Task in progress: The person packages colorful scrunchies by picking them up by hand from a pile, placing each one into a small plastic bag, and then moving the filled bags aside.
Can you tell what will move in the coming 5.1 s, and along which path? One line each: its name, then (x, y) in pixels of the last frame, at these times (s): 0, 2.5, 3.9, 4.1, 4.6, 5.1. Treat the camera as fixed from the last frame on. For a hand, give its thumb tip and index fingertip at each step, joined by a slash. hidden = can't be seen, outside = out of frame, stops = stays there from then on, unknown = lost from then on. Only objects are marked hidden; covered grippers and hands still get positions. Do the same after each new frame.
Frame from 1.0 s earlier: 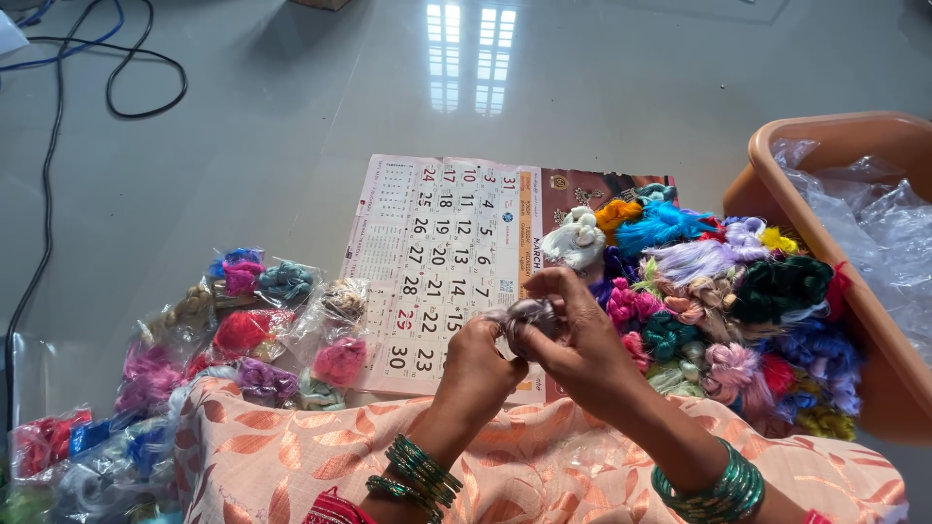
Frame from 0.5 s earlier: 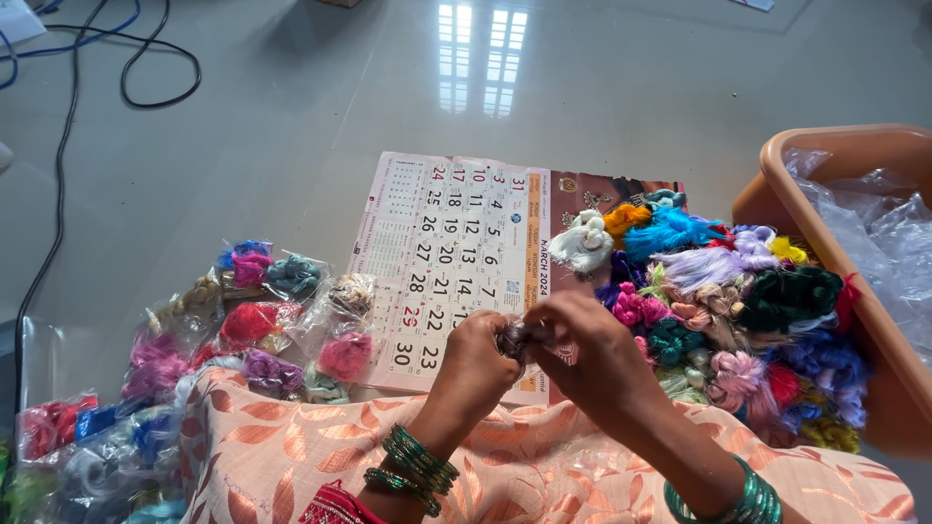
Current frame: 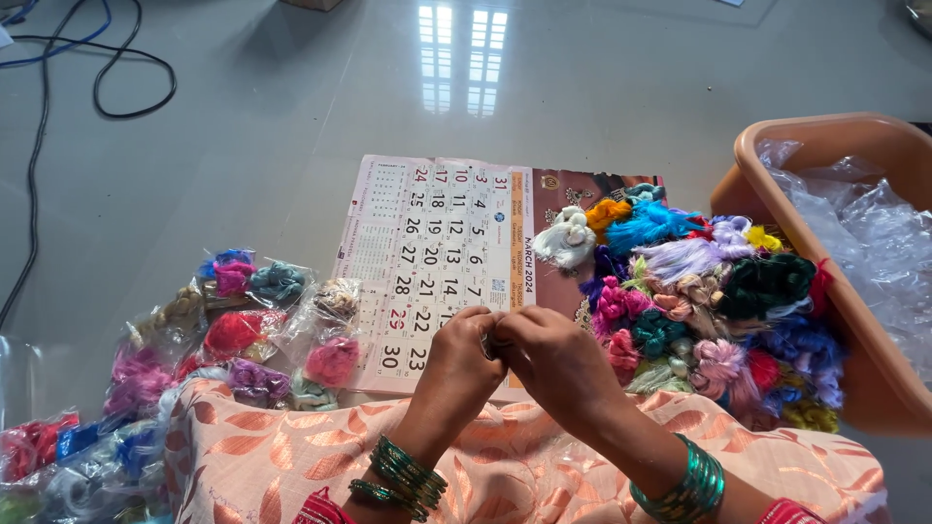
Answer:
grey-mauve scrunchie: (491, 342) hidden (348, 381) stops
small clear plastic bag: (494, 352) hidden (347, 377) stops
small clear plastic bag: hidden outside (490, 344) (488, 344) (488, 340) (505, 332)
left hand: (501, 354)/(504, 322) (396, 287)/(396, 276) (486, 310)/(485, 317) (486, 307)/(490, 319) (486, 299)/(495, 308) (509, 307)/(501, 325)
right hand: (498, 349)/(499, 335) outside (520, 318)/(519, 301) (510, 326)/(513, 298) (515, 317)/(518, 300) (526, 302)/(524, 286)

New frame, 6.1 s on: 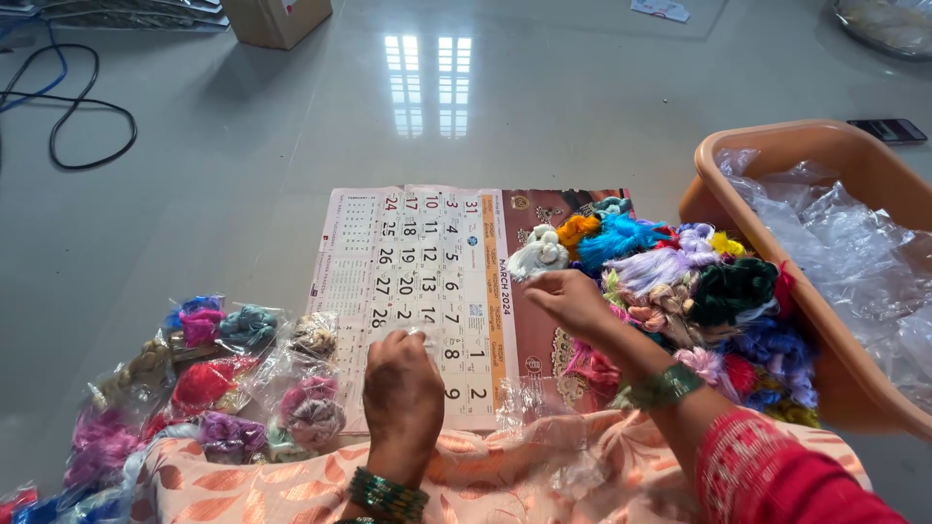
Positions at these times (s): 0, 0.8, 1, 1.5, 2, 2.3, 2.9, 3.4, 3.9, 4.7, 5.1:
white scrunchie: (539, 253) (517, 306) (513, 324) (501, 354) (515, 358) (460, 351) (470, 348) (483, 355) (479, 352) (450, 368) (456, 393)
small clear plastic bag: (437, 357) (430, 319) (424, 329) (399, 365) (431, 374) (439, 394) (452, 400) (468, 404) (462, 398) (443, 401) (446, 411)
left hand: (423, 349)/(424, 351) (431, 346)/(431, 330) (422, 345)/(424, 331) (413, 363)/(422, 331) (427, 352)/(443, 345) (457, 365)/(451, 340) (454, 366)/(456, 335) (460, 371)/(467, 330) (459, 373)/(470, 335) (451, 379)/(467, 335) (447, 393)/(471, 350)
right hand: (525, 295)/(520, 292) (530, 266)/(507, 261) (517, 280)/(519, 266) (499, 347)/(489, 335) (511, 339)/(488, 334) (478, 336)/(457, 318) (468, 355)/(458, 347) (467, 350)/(481, 335) (468, 353)/(479, 340) (488, 409)/(456, 383) (478, 409)/(450, 377)

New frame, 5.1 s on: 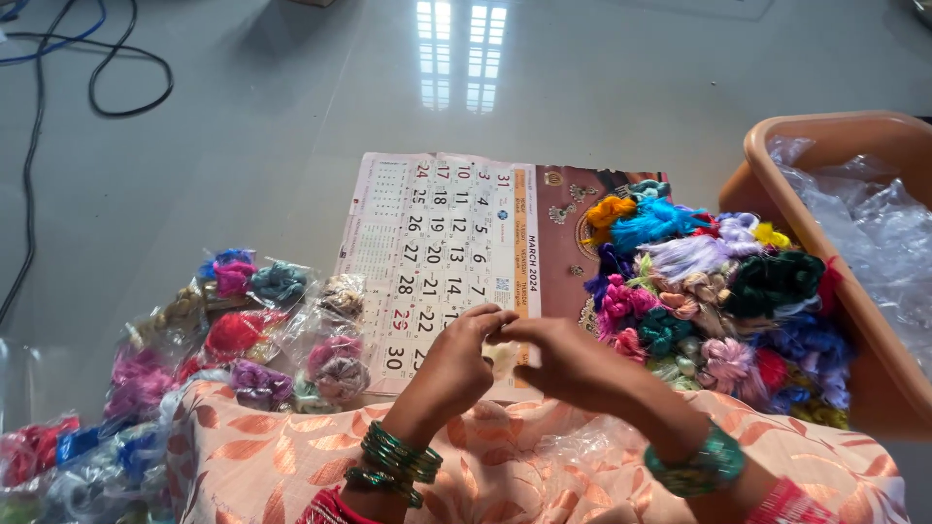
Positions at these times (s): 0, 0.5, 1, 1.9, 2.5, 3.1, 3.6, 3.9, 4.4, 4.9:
white scrunchie: (502, 357) (493, 344) (502, 365) (484, 362) (448, 345) (404, 355) stops
small clear plastic bag: (504, 367) (493, 364) (500, 365) (491, 355) (449, 346) (399, 356) stops
small clear plastic bag: (585, 442) (585, 442) (585, 442) (585, 442) (585, 442) (585, 442) (507, 318) (497, 323) (506, 326) (469, 314)
left hand: (488, 358)/(514, 319) (495, 360)/(514, 316) (457, 352)/(501, 313) (493, 357)/(484, 340) (447, 336)/(432, 328) (357, 324)/(348, 326) (489, 320)/(469, 313) (489, 324)/(472, 309) (474, 326)/(483, 306) (447, 309)/(453, 292)
right hand: (519, 376)/(492, 343) (515, 386)/(490, 362) (524, 346)/(499, 336) (507, 333)/(503, 322) (575, 304)/(557, 277) (573, 405)/(565, 385) (528, 320)/(526, 309) (517, 316)/(507, 314) (527, 329)/(507, 298) (787, 260)/(806, 254)

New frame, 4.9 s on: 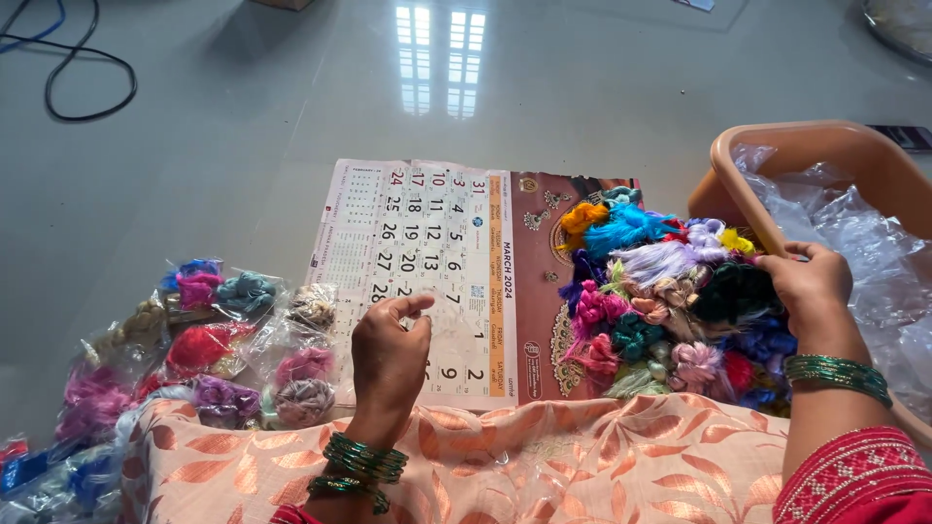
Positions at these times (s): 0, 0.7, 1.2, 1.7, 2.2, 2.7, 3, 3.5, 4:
small clear plastic bag: (437, 327) (470, 338) (476, 357) (477, 345) (490, 370) (489, 372) (491, 371) (490, 372) (478, 365)
dark green scrunchie: (735, 293) (586, 293) (489, 324) (540, 315) (486, 335) (488, 330) (492, 331) (488, 337) (477, 339)
left hand: (421, 320)/(427, 302) (452, 334)/(460, 310) (489, 344)/(481, 342) (473, 338)/(475, 315) (468, 344)/(474, 312) (475, 345)/(481, 303) (472, 347)/(476, 304) (475, 341)/(481, 302) (463, 342)/(467, 293)
right hand: (759, 261)/(777, 254) (613, 301)/(588, 273) (481, 311)/(472, 293) (529, 304)/(528, 278) (483, 341)/(472, 337) (481, 339)/(487, 307) (477, 334)/(480, 315) (481, 334)/(481, 322) (501, 365)/(505, 301)

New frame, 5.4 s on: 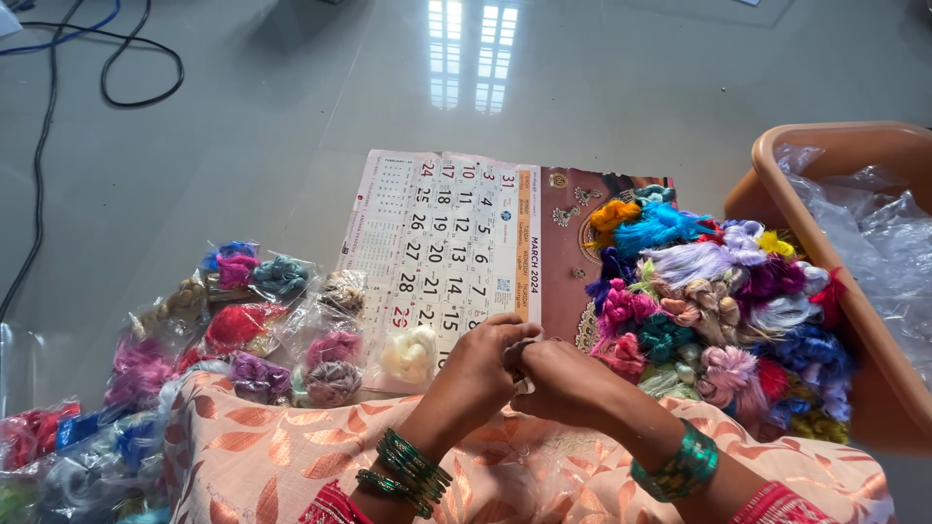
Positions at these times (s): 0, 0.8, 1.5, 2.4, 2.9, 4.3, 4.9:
small clear plastic bag: (521, 371) (512, 365) (390, 303) (371, 307) stops
dark green scrunchie: (518, 349) (506, 348) (393, 305) (371, 309) stops
small clear plastic bag: hidden hidden hidden hidden hidden (527, 290) (508, 293)
left hand: (517, 373)/(537, 330) (498, 349)/(511, 317) (382, 308)/(376, 312) (341, 264)/(336, 267) (384, 266)/(382, 264) (489, 307)/(505, 327) (468, 291)/(448, 291)
right hand: (514, 400)/(508, 378) (520, 375)/(512, 367) (543, 336)/(539, 299) (929, 345)/outside unknown

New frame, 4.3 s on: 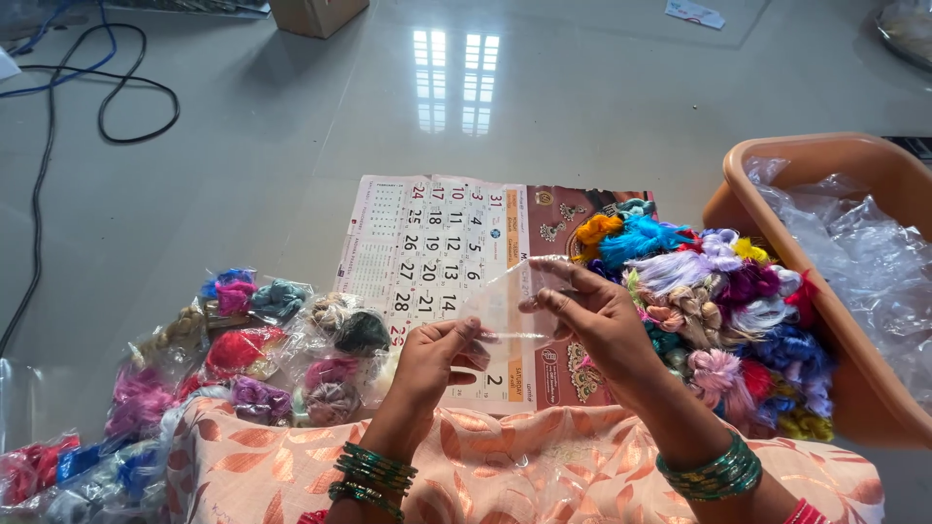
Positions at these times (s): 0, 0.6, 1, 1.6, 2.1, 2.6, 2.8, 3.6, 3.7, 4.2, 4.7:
small clear plastic bag: (510, 303) (492, 307) (475, 328) (446, 328) (452, 321) (444, 326) stops
lavender scrunchie: (687, 263) (687, 263) (687, 263) (687, 263) (675, 258) (501, 333) (498, 344) (510, 365) (521, 368) (520, 356) (522, 338)
left hand: (474, 321)/(490, 340) (452, 306)/(434, 307) (479, 340)/(463, 314) (428, 331)/(441, 318) (439, 326)/(448, 311) (431, 327)/(439, 310) (430, 327)/(439, 309) (418, 326)/(432, 311) (420, 325)/(433, 313) (422, 332)/(436, 319) (425, 332)/(437, 319)
right hand: (542, 299)/(527, 273) (531, 310)/(519, 276) (480, 377)/(474, 299) (731, 240)/(731, 235) (709, 252)/(728, 243) (562, 313)/(553, 300) (554, 315)/(545, 299) (528, 368)/(512, 342) (532, 336)/(530, 309) (546, 340)/(534, 317) (520, 313)/(539, 278)

